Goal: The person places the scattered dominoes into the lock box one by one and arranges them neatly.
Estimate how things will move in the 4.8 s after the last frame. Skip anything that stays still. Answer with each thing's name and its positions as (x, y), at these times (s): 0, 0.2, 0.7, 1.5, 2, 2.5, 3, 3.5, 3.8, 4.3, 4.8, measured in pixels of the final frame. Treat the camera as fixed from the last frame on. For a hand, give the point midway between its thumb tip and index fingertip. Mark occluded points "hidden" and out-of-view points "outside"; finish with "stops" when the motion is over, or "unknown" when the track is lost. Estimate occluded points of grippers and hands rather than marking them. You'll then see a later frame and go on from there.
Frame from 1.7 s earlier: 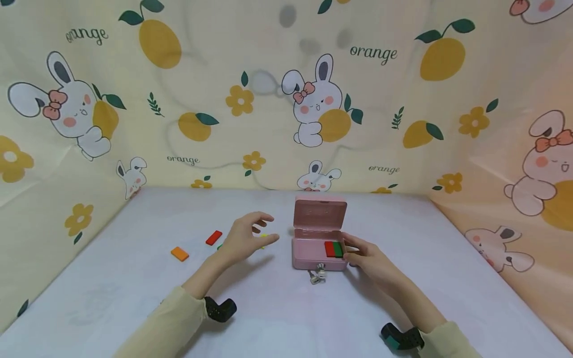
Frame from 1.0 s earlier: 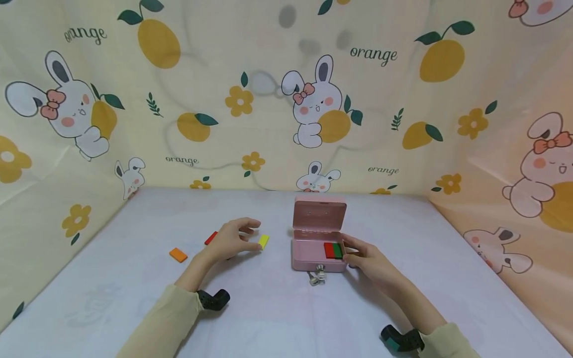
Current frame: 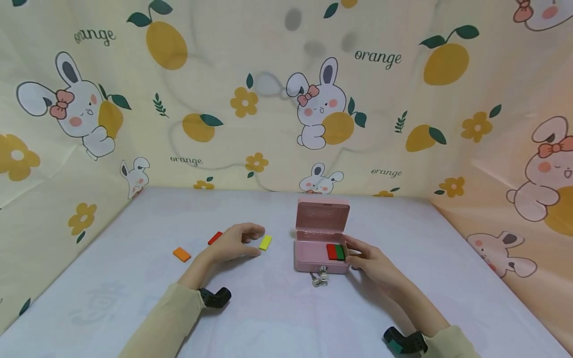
yellow domino: (265, 242) (265, 242) (265, 242) (266, 243) (267, 243) (267, 242) (271, 239) (275, 237) (278, 238) (281, 237) (283, 238)
left hand: (268, 241) (269, 241) (270, 242) (270, 243) (271, 242) (273, 240) (276, 238) (281, 236) (284, 237) (286, 237) (290, 237)

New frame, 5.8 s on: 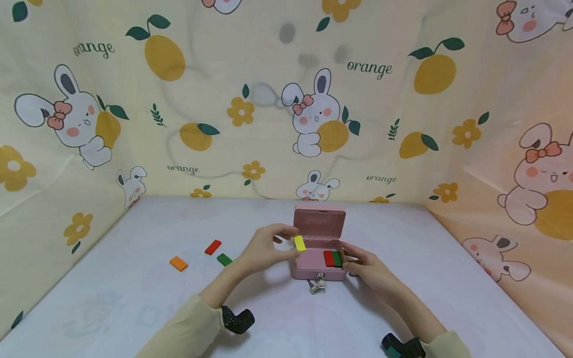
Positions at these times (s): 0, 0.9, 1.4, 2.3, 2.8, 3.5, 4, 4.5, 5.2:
yellow domino: (299, 243) (310, 249) (313, 252) (315, 256) (320, 258) stops
left hand: (304, 243) (316, 248) (319, 251) (322, 255) (326, 257) stops

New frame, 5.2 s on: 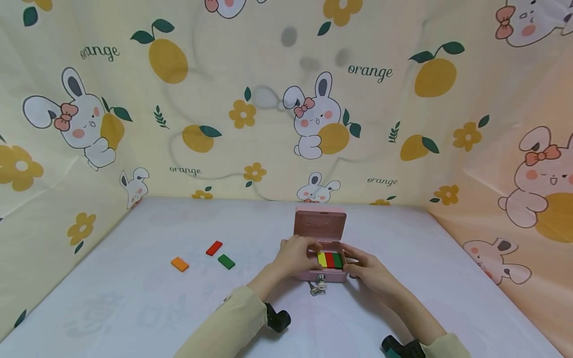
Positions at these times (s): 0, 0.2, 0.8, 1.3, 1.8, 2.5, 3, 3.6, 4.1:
left hand: (328, 258) (328, 257) (318, 253) (293, 250) (251, 253) (228, 255) (228, 259) (230, 259) (233, 260)

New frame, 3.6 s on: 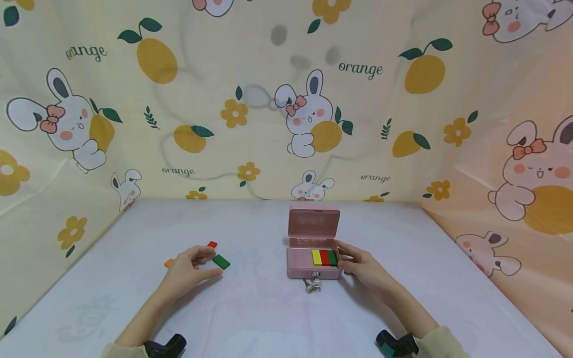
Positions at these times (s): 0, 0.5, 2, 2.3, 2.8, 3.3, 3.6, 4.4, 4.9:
green domino: (221, 262) (221, 262) (221, 260) (219, 256) (218, 255) (219, 255) (219, 254) (234, 245) (258, 243)
left hand: (225, 259) (228, 260) (227, 258) (225, 256) (224, 256) (224, 255) (224, 255) (240, 245) (264, 243)

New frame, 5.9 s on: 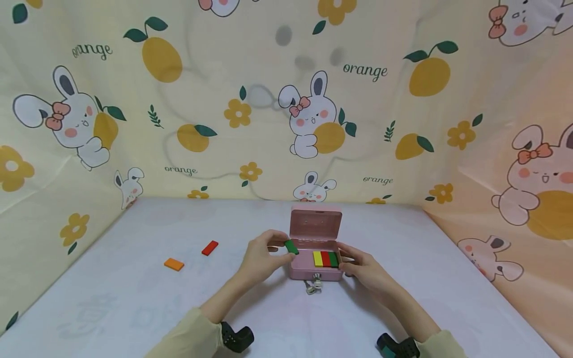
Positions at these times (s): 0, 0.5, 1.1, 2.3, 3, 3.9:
green domino: (292, 247) (295, 248) (298, 250) (305, 254) (308, 257) (310, 258)
left hand: (296, 246) (301, 247) (304, 249) (312, 252) (316, 254) (316, 256)

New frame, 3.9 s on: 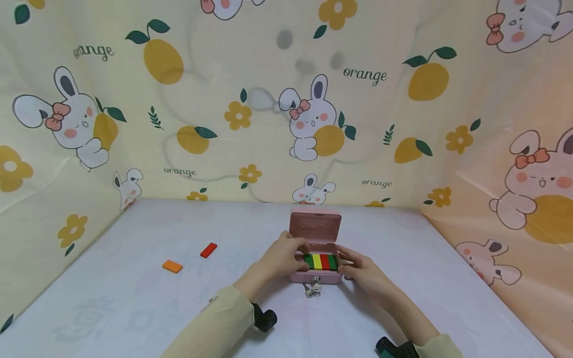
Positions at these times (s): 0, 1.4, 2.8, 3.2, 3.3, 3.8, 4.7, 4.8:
left hand: (315, 258) (317, 259) (223, 244) (179, 250) (176, 255) (179, 262) stops

